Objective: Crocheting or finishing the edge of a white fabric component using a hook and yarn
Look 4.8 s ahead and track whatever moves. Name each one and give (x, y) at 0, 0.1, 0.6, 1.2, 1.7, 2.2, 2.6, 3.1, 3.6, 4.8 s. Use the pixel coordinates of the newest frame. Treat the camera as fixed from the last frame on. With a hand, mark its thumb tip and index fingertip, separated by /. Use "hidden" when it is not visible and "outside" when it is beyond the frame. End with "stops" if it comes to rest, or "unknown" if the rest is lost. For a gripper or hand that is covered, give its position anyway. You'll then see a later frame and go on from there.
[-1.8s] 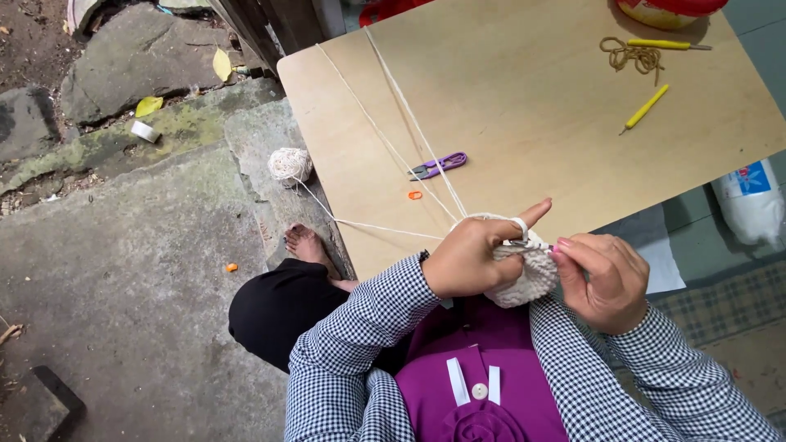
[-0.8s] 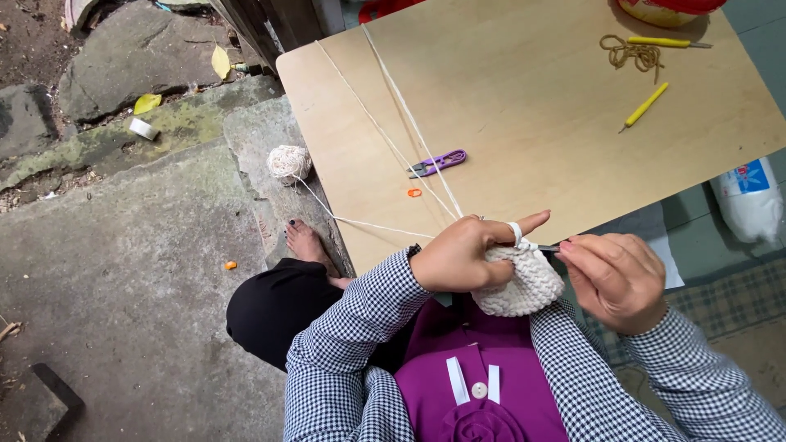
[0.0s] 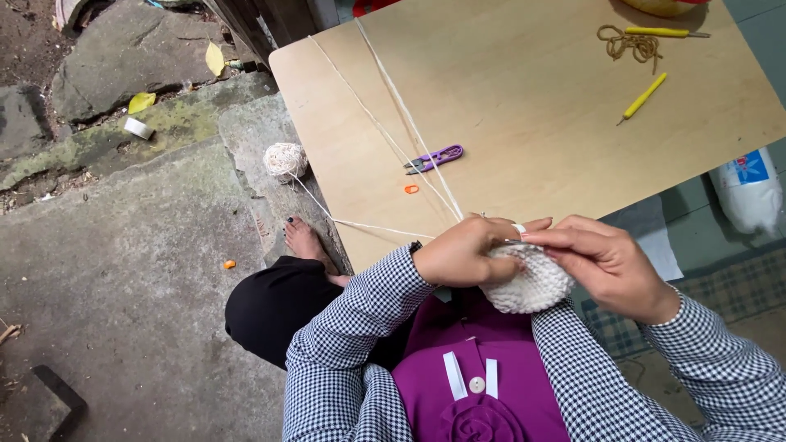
white crocheted piece: (526, 279) (528, 276) (482, 209) (485, 203) (487, 202) (496, 207) (513, 264) (508, 273) (507, 274) (479, 198)
pink-handled crochet hook: (540, 244) (540, 244) (566, 245) (526, 222) (551, 244) (531, 232) (545, 239) (553, 238) (549, 250) (525, 224)
left hand: (514, 266)/(539, 246) (521, 271)/(538, 242) (503, 246)/(527, 216) (516, 229)/(509, 217) (510, 245)/(513, 238) (522, 240)/(531, 204) (522, 260)/(517, 247) (505, 258)/(521, 243) (504, 258)/(505, 253) (513, 230)/(510, 208)
right hand: (552, 256)/(526, 238) (564, 254)/(537, 234) (580, 244)/(531, 231) (530, 226)/(539, 213) (570, 246)/(553, 243) (537, 238)/(530, 218) (548, 243)/(541, 236) (569, 245)/(555, 236) (551, 255)/(531, 229) (529, 230)/(535, 217)

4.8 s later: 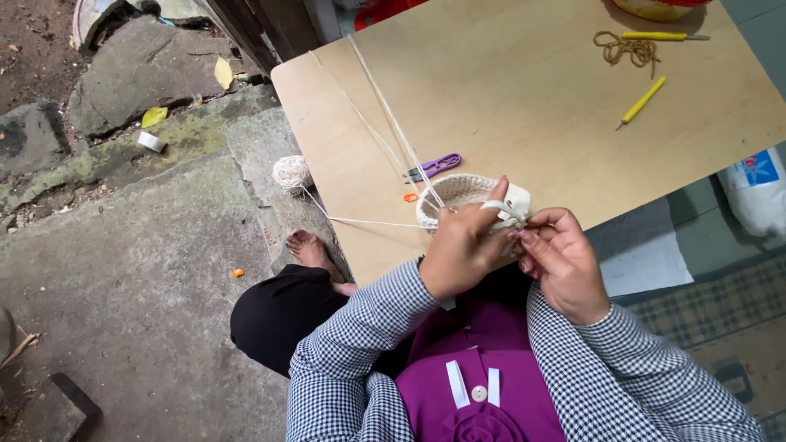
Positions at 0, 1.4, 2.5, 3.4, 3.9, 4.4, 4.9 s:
white crocheted piece: (476, 204) (506, 220) (495, 292) (472, 219) (479, 209) (476, 220) (494, 218)
pink-handled crochet hook: (523, 228) (517, 238) (563, 262) (559, 248) (522, 226) (561, 247) (535, 237)
left hand: (511, 235)/(507, 214) (513, 246)/(513, 238) (491, 271)/(538, 262) (503, 251)/(524, 215) (509, 234)/(509, 217) (499, 243)/(500, 234) (532, 255)/(527, 198)
right hand: (528, 235)/(534, 221) (535, 248)/(526, 236) (573, 265)/(570, 257) (572, 247)/(522, 236) (525, 229)/(534, 222) (572, 257)/(546, 244) (539, 247)/(529, 227)

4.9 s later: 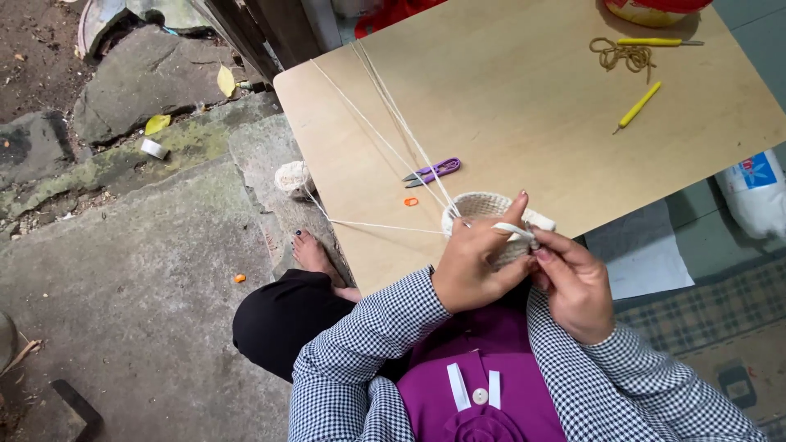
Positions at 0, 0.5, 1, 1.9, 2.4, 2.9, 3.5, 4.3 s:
white crocheted piece: (496, 223) (520, 288) (507, 295) (495, 310) (487, 315) (517, 304) (494, 253) (472, 226)
pink-handled crochet hook: (537, 243) (549, 250) (563, 253) (571, 258) (562, 269) (536, 257) (562, 248) (528, 233)
left hand: (533, 260)/(529, 205) (505, 268)/(481, 258) (494, 272)/(484, 259) (491, 278)/(528, 282) (491, 280)/(542, 277) (511, 282)/(516, 271) (499, 257)/(509, 238) (512, 243)/(526, 211)
right hand: (540, 253)/(530, 233) (554, 256)/(560, 246) (585, 261)/(562, 252) (575, 263)/(564, 258) (572, 272)/(562, 263) (553, 270)/(524, 256) (570, 246)/(523, 240) (558, 249)/(525, 232)

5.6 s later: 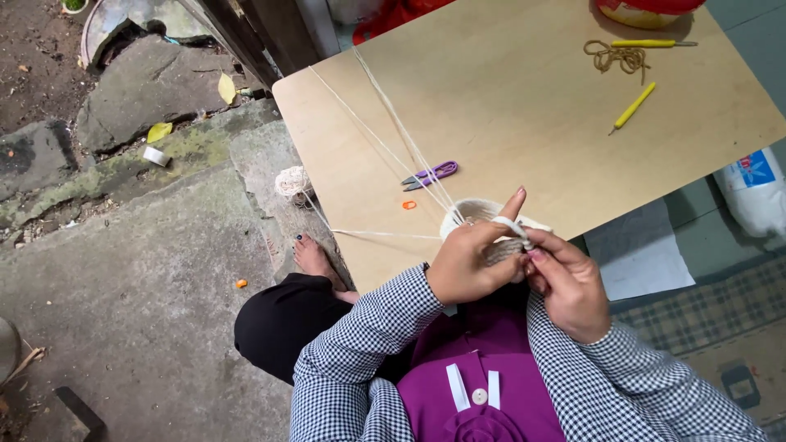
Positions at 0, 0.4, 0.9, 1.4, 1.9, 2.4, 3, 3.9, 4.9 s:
white crocheted piece: (494, 231) (511, 280) (506, 295) (491, 306) (486, 312) (480, 317) (478, 319) (510, 307) (506, 315)
pink-handled crochet hook: (529, 247) (532, 243) (550, 249) (553, 259) (562, 263) (553, 267) (550, 270) (538, 260) (562, 261)
left hand: (521, 259)/(527, 232) (506, 263)/(506, 245) (498, 269)/(479, 255) (486, 278)/(514, 272) (483, 281)/(525, 273) (481, 284)/(531, 275) (480, 284)/(520, 286) (499, 281)/(513, 272) (497, 289)/(545, 245)
right hand: (535, 251)/(524, 229) (542, 248)/(530, 234) (563, 254)/(546, 246) (573, 263)/(551, 253) (572, 269)/(554, 261) (572, 271)/(551, 263) (569, 271)/(549, 261) (545, 271)/(539, 257) (570, 265)/(552, 257)

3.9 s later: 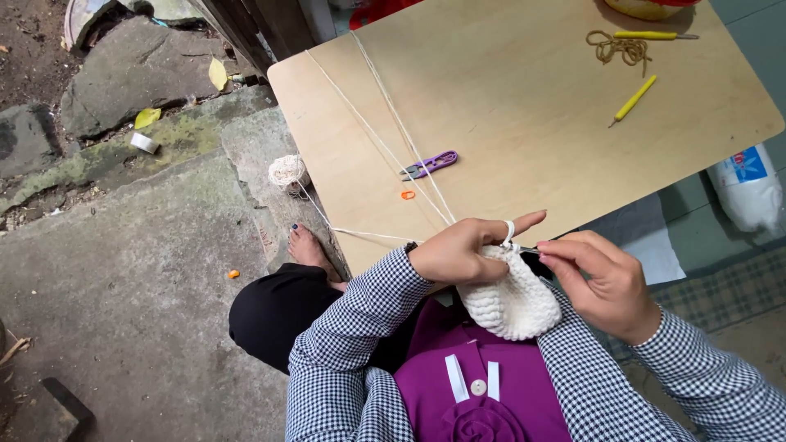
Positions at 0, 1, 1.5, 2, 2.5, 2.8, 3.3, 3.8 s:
white crocheted piece: (511, 297) (507, 305) (483, 308) (478, 309) (488, 306) (491, 307) (494, 302) (509, 299)
pink-handled crochet hook: (540, 250) (564, 251) (559, 257) (555, 262) (557, 255) (552, 250) stops
left hand: (500, 271)/(514, 262) (498, 279)/(547, 236) (484, 277)/(539, 264) (480, 274)/(516, 280) (487, 270)/(524, 274) (490, 273)/(533, 272) (492, 269)/(524, 268) (499, 268)/(522, 262)
right hand: (546, 261)/(541, 247) (572, 255)/(554, 247) (574, 262)/(559, 252) (567, 267)/(557, 251) (564, 265)/(560, 249) (564, 259)/(556, 245) (558, 257)/(557, 244) (567, 253)/(562, 243)

